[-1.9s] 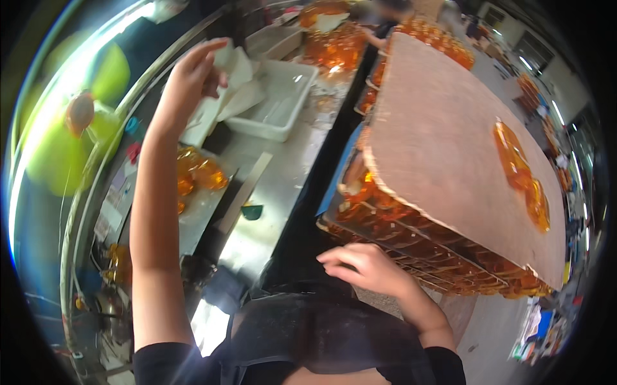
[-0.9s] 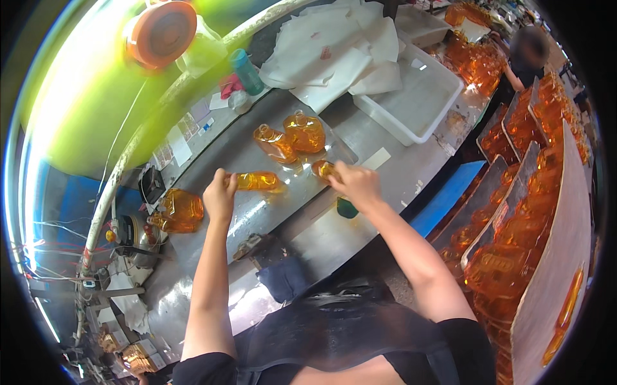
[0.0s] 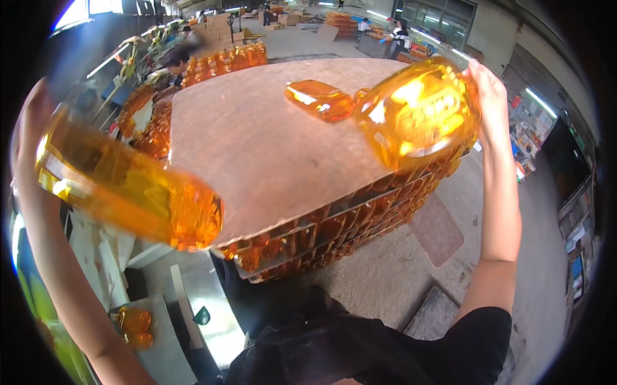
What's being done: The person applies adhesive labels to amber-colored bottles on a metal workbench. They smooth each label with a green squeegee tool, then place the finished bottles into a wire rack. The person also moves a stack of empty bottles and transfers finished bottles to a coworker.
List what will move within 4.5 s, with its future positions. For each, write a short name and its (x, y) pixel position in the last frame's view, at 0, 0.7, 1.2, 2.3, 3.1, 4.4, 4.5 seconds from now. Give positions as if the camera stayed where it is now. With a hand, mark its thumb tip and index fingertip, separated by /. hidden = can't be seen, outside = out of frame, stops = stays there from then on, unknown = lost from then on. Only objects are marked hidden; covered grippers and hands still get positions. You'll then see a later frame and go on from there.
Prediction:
amber bottle: (130, 188) (275, 115) (280, 115) stops
amber bottle: (419, 114) (399, 89) (410, 89) stops
amber bottle: (139, 340) hidden hidden (139, 334) (154, 379) (346, 42) (346, 44)
amber bottle: (135, 320) (135, 320) (135, 320) (135, 320) (156, 316) (450, 102) (449, 103)
left hand: (58, 99)/(66, 82) (250, 78)/(238, 92) (232, 89)/(218, 103) (134, 336)/(129, 338) outside outside/(298, 7) outside/(299, 11)
right hand: (474, 71)/(468, 83) (437, 86)/(435, 92) (444, 80)/(442, 83) (165, 298)/(162, 294) (156, 313)/(157, 304) (471, 111)/(463, 114) (471, 113)/(463, 115)

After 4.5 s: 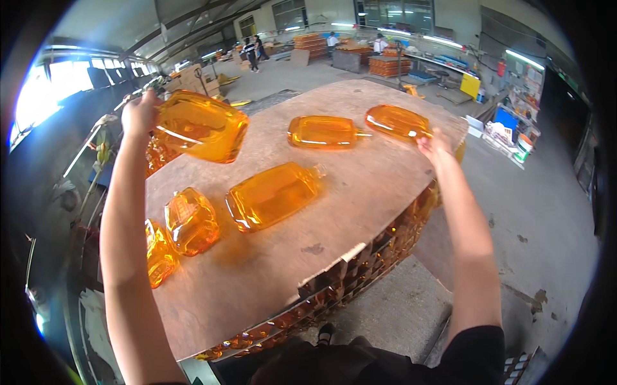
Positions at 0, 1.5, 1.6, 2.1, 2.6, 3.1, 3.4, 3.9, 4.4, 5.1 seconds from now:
amber bottle: (201, 126) hidden hidden hidden (236, 153) (236, 153) (236, 153) (236, 153) hidden hidden
pair of amber bottles: hidden hidden hidden hidden outside (398, 342) (445, 282) (487, 199) (468, 150) (447, 97)
right hand: (434, 123)/(424, 131) (305, 362)/(305, 361) (295, 368)/(293, 367) outside outside (453, 369)/(449, 374) (447, 373)/(444, 379) (493, 289)/(491, 294) (507, 219)/(507, 220) (485, 151)/(487, 154)

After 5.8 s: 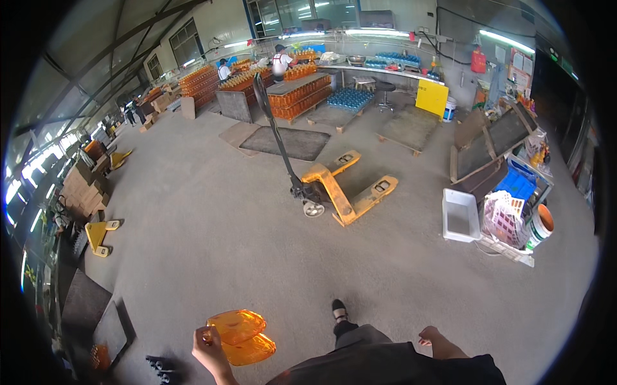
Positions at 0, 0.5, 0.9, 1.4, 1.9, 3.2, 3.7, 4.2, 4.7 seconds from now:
pair of amber bottles: (241, 337) (184, 230) (192, 151) (191, 124) (210, 96) (250, 60) (248, 56) (249, 55) (257, 53)
left hand: (210, 328)/(208, 331) (179, 218)/(176, 223) (183, 149)/(181, 150) (185, 122)/(184, 122) (206, 96)/(205, 96) (252, 60)/(251, 60) (247, 55)/(246, 56) (249, 53)/(247, 54) (258, 51)/(257, 51)
right hand: (419, 335)/(417, 341) (298, 199)/(300, 201) (286, 192)/(291, 194) (257, 132)/(258, 133) (267, 131)/(266, 133) (269, 100)/(268, 101) (275, 89)/(275, 91) (276, 86)/(275, 87) (273, 84)/(274, 86)

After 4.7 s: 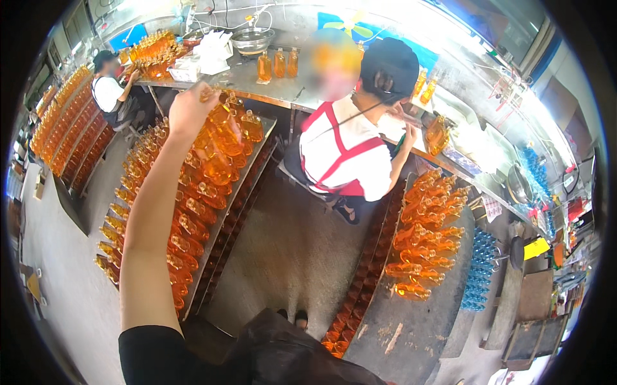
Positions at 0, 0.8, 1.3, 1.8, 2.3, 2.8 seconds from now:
pair of amber bottles: (218, 142) (238, 60) (238, 74) stops
left hand: (219, 93)/(206, 93) (238, 46)/(230, 49) (237, 67)/(231, 69) (235, 72)/(229, 69) (240, 58)/(236, 50) (291, 75)/(291, 70)
right hand: (379, 372)/(380, 371) (301, 142)/(305, 140) (262, 90)/(251, 92) (281, 100)/(274, 109) (335, 165)/(343, 170) (321, 256)/(314, 263)

